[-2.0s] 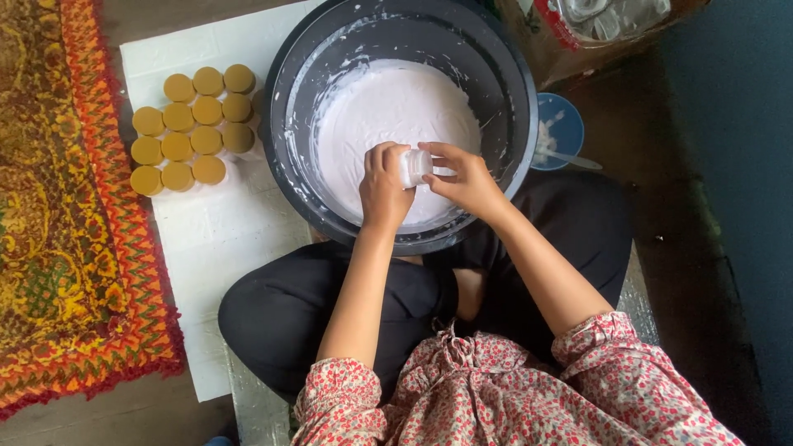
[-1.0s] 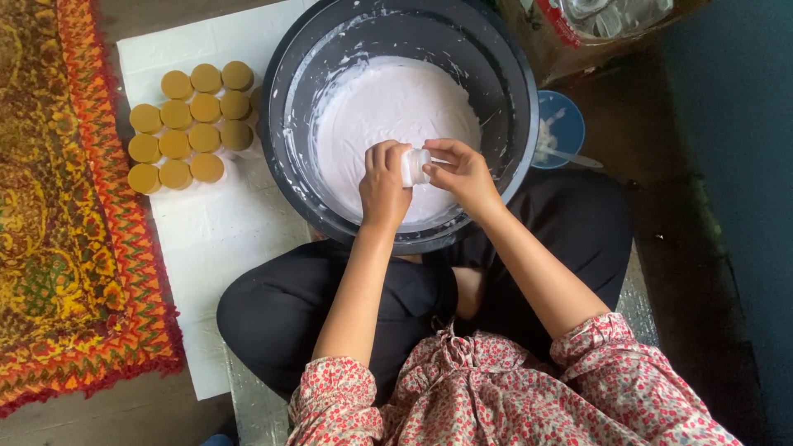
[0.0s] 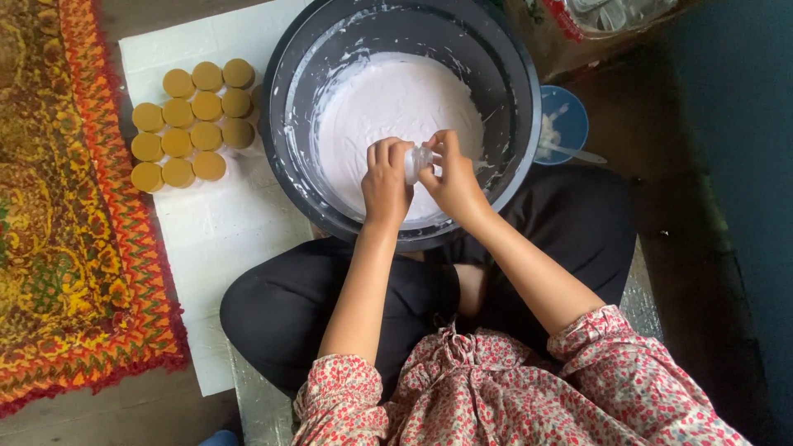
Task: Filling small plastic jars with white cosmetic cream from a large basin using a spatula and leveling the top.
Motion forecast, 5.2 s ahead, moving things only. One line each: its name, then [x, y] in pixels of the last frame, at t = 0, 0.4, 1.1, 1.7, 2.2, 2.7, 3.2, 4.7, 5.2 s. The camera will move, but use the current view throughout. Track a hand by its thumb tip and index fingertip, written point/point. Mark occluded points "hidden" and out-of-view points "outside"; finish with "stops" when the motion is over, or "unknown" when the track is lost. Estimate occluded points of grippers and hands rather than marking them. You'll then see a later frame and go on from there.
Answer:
small clear plastic jar: [414, 164] [413, 163] [413, 163] [414, 163] [413, 161] [412, 161] [408, 158] [395, 157] [400, 159]
left hand: [405, 173]/[410, 149] [404, 170]/[411, 149] [403, 168]/[411, 151] [403, 168]/[412, 150] [404, 169]/[410, 151] [401, 168]/[404, 150] [408, 168]/[400, 143] [403, 179]/[393, 133] [403, 178]/[393, 128]
right hand: [425, 167]/[429, 143] [426, 173]/[426, 154] [425, 170]/[424, 158] [424, 172]/[424, 157] [424, 170]/[424, 156] [436, 165]/[436, 154] [431, 158]/[421, 152] [614, 211]/[617, 203] [573, 140]/[592, 134]

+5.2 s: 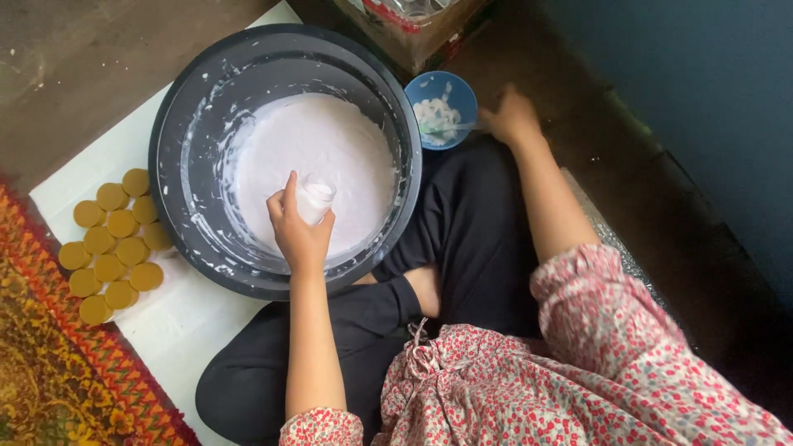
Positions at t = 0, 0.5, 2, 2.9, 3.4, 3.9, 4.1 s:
small clear plastic jar: [315, 198] [313, 200] [296, 208] stops
green spatula with clear handle: [461, 126] [461, 125] [338, 208] [326, 206] [312, 215] stops
left hand: [327, 213]/[295, 174] [329, 212]/[294, 173] [300, 226]/[283, 196] [295, 221]/[285, 196] stops
right hand: [482, 112]/[498, 99] [475, 122]/[473, 117] [383, 207]/[386, 206] [376, 196]/[378, 192] [357, 209]/[350, 204] [358, 208]/[343, 202] [360, 207]/[343, 201]

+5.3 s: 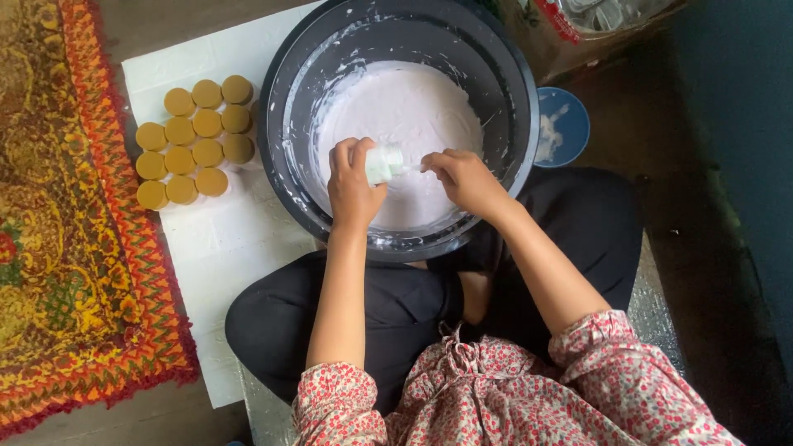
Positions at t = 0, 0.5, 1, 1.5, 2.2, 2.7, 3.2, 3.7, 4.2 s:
green spatula with clear handle: [408, 167] [407, 166] [409, 165] [411, 166] [422, 156] [435, 154] [418, 162] stops
left hand: [376, 180]/[372, 148] [376, 180]/[373, 146] [379, 178]/[373, 145] [380, 179]/[375, 146] [379, 177]/[375, 145] [379, 177]/[374, 143] [383, 179]/[384, 146] stops
right hand: [439, 170]/[424, 167] [430, 171]/[422, 170] [435, 173]/[423, 169] [437, 172]/[424, 167] [452, 163]/[439, 159] [465, 163]/[455, 158] [435, 159]/[443, 180] [442, 154]/[453, 167] [440, 148]/[452, 167]

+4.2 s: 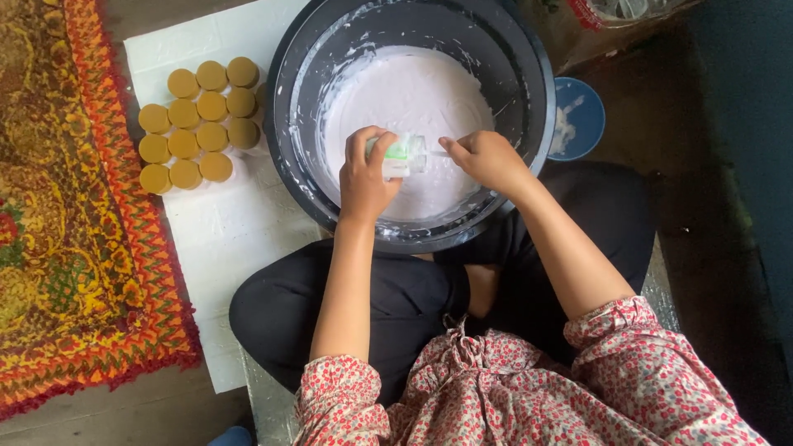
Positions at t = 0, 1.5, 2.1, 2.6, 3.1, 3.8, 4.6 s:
green spatula with clear handle: [424, 152] [425, 170] [424, 168] [426, 160] [435, 149] [466, 143] [434, 147]
left hand: [392, 167]/[395, 138] [399, 175]/[399, 144] [398, 178]/[396, 143] [398, 175]/[395, 136] [410, 172]/[396, 132] stops
right hand: [448, 141]/[459, 161] [439, 171]/[450, 170] [440, 172]/[436, 167] [446, 164]/[444, 161] [463, 154]/[462, 152] [492, 146]/[493, 148] [455, 145]/[456, 146]

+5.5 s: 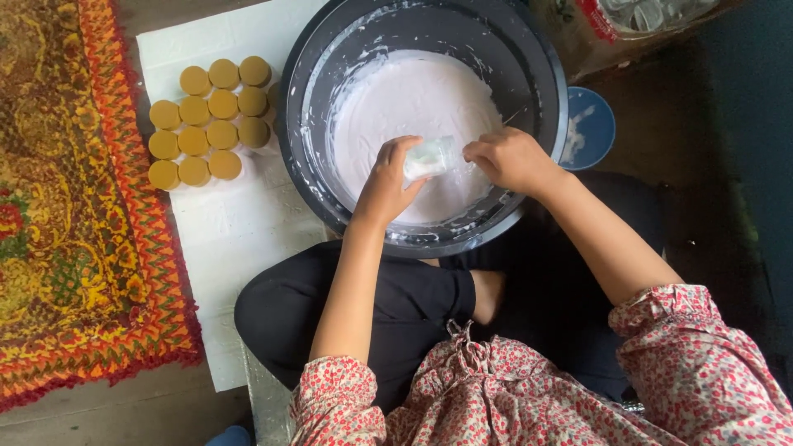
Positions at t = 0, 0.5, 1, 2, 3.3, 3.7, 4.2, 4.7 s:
right hand: [477, 156]/[473, 159] [470, 150]/[465, 154] [467, 161]/[460, 156] [475, 164]/[459, 160] [498, 166]/[487, 161] [478, 168]/[468, 165] [469, 161]/[467, 159] [465, 159]/[458, 149]

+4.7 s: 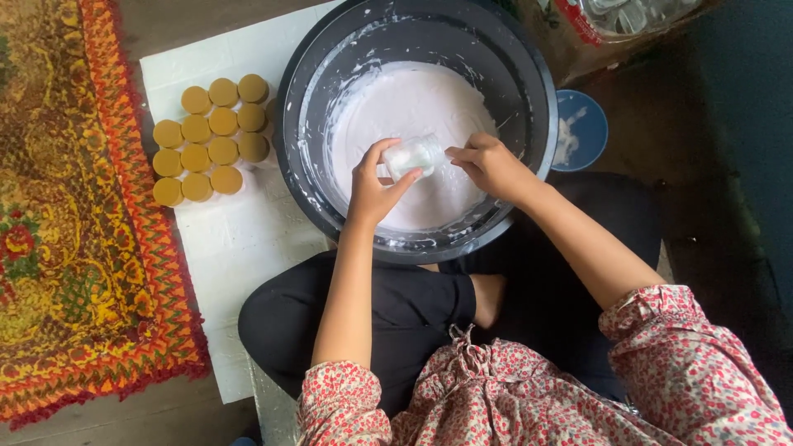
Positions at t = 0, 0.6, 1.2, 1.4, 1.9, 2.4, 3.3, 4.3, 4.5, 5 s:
small clear plastic jar: [411, 157] [408, 159] [403, 154] [404, 154] [406, 155] [402, 163] [406, 169] [418, 175] stops
green spatula with clear handle: [437, 156] [441, 154] [455, 147] [460, 142] [469, 150] [466, 146] [445, 148] [454, 167] [462, 158] [456, 155]
left hand: [421, 171]/[399, 140] [413, 165]/[397, 143] [409, 164]/[389, 142] [414, 168]/[391, 142] [415, 177]/[392, 140] [404, 185]/[395, 145] [405, 190]/[403, 152] [414, 189]/[420, 162] [410, 185]/[417, 158] [410, 184]/[421, 158]
right hand: [455, 162]/[448, 153] [457, 157]/[449, 148] [472, 155]/[467, 147] [482, 151]/[476, 142] [494, 155]/[488, 146] [501, 153]/[496, 144] [478, 142]/[466, 141] [480, 154]/[472, 161] stops

